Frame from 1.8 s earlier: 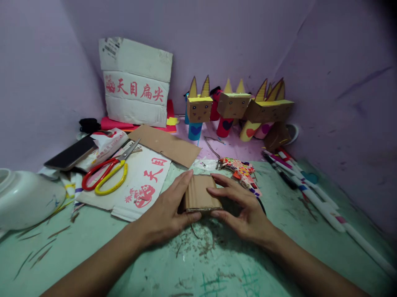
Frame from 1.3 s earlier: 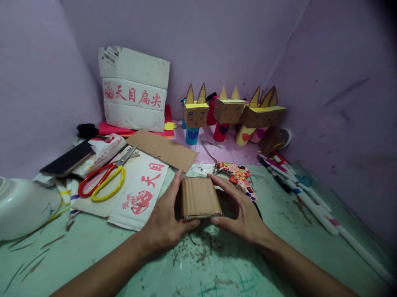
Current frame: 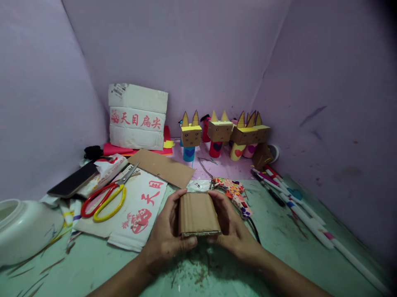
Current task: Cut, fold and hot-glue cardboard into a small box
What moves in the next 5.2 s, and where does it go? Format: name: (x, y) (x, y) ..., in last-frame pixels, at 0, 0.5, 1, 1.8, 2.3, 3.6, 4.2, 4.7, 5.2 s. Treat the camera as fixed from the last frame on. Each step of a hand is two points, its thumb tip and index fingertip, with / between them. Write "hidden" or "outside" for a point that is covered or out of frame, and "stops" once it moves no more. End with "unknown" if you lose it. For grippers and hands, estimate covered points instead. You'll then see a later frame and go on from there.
small brown cardboard box: (198, 214) (200, 216) (195, 211) (189, 201) (183, 196) stops
colorful patterned hot glue gun: (233, 189) (233, 189) (233, 189) (250, 184) (226, 224) (227, 229) (232, 219) (234, 218) (242, 194)
left hand: (198, 241)/(186, 192) (205, 248)/(186, 191) (202, 235)/(182, 190) (195, 220)/(174, 182) (184, 212)/(169, 180) (185, 214)/(173, 181) (187, 211)/(170, 180) stops
right hand: (206, 241)/(206, 196) (209, 240)/(206, 196) (234, 205)/(235, 192) (250, 202)/(242, 208) (227, 242)/(216, 213) (232, 240)/(214, 217) (236, 232)/(218, 209) (236, 230)/(217, 211) unknown

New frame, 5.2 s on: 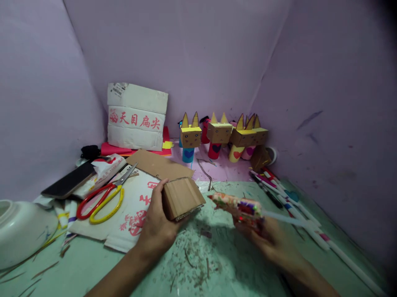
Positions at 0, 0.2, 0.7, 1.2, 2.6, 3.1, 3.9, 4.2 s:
small brown cardboard box: (183, 199) (190, 204) (197, 214) (195, 215) stops
left hand: (190, 212)/(168, 181) (191, 221)/(176, 187) (195, 231)/(184, 194) (195, 229)/(180, 194) (192, 234)/(197, 215) stops

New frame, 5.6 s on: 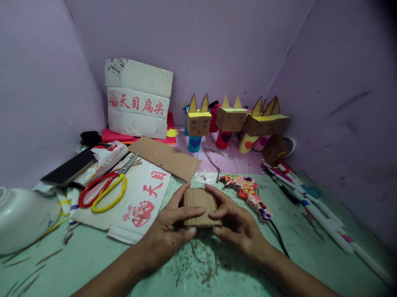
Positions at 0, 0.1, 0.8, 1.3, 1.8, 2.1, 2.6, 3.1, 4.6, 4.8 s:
left hand: (196, 230)/(204, 211) (196, 231)/(204, 211) (198, 231)/(204, 211) (198, 228)/(204, 210) (203, 218)/(205, 199) (207, 225)/(209, 201) (210, 224)/(207, 207) (211, 223)/(210, 208) (210, 222)/(209, 207) (209, 220)/(210, 205)
right hand: (212, 230)/(213, 222) (212, 230)/(213, 222) (214, 231)/(213, 222) (214, 228)/(212, 215) (219, 216)/(205, 195) (221, 215)/(207, 199) (215, 224)/(207, 203) (215, 223)/(208, 204) (219, 222)/(209, 204) (218, 220)/(209, 203)

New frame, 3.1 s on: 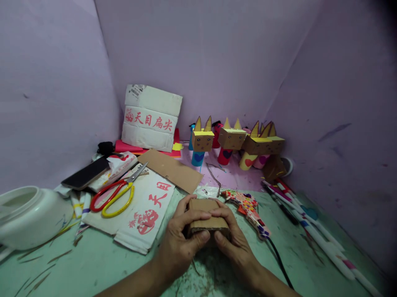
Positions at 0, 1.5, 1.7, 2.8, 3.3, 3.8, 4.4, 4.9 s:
left hand: (212, 233)/(211, 219) (211, 231)/(211, 218) (210, 230)/(211, 217) (204, 224)/(204, 212) (207, 228)/(207, 216) (210, 235)/(212, 222) (210, 235)/(213, 221) (203, 232)/(206, 217)
right hand: (216, 233)/(209, 216) (219, 232)/(211, 216) (218, 231)/(210, 215) (248, 204)/(239, 207) (231, 202)/(243, 224) (228, 206)/(241, 226) (230, 205)/(243, 229) (236, 203)/(247, 228)

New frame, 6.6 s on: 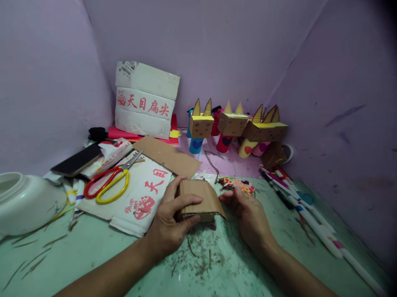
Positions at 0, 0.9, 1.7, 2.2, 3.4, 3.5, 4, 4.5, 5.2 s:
left hand: (198, 215)/(201, 202) (203, 214)/(203, 201) (203, 214)/(201, 197) (202, 215)/(201, 199) (205, 220)/(188, 178) (206, 222)/(189, 178) (207, 233)/(187, 179) (205, 221)/(197, 191) (204, 225)/(205, 205)
right hand: (233, 185)/(225, 196) (229, 216)/(221, 179) (199, 235)/(214, 181) (200, 232)/(215, 182) (220, 228)/(207, 186) (220, 230)/(206, 187) (223, 236)/(207, 189) (214, 225)/(206, 200) (210, 226)/(204, 208)

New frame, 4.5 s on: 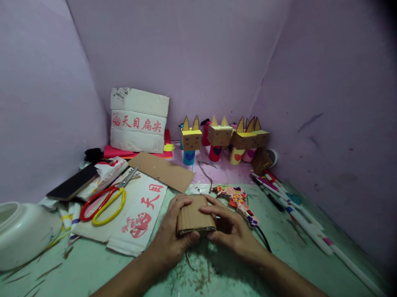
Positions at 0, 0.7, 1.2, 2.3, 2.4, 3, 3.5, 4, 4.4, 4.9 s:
small brown cardboard box: (195, 216) (194, 217) (194, 217) (194, 215) (194, 215) (195, 214) (194, 214) (196, 215) (194, 210) (188, 204)
colorful patterned hot glue gun: (236, 197) (236, 197) (236, 197) (236, 197) (236, 197) (236, 197) (236, 197) (236, 197) (236, 198) (249, 186)
left hand: (199, 232)/(191, 203) (199, 236)/(200, 216) (197, 237)/(197, 223) (195, 236)/(199, 213) (196, 236)/(199, 213) (195, 235)/(199, 214) (196, 237)/(199, 211) (197, 233)/(197, 210) (195, 226)/(194, 206) (189, 218)/(190, 200)
right hand: (208, 236)/(200, 211) (205, 237)/(199, 219) (206, 237)/(200, 220) (205, 232)/(201, 216) (206, 232)/(201, 216) (206, 233)/(202, 216) (205, 231)/(201, 215) (219, 216)/(216, 197) (237, 209)/(243, 210) (249, 206)/(239, 204)

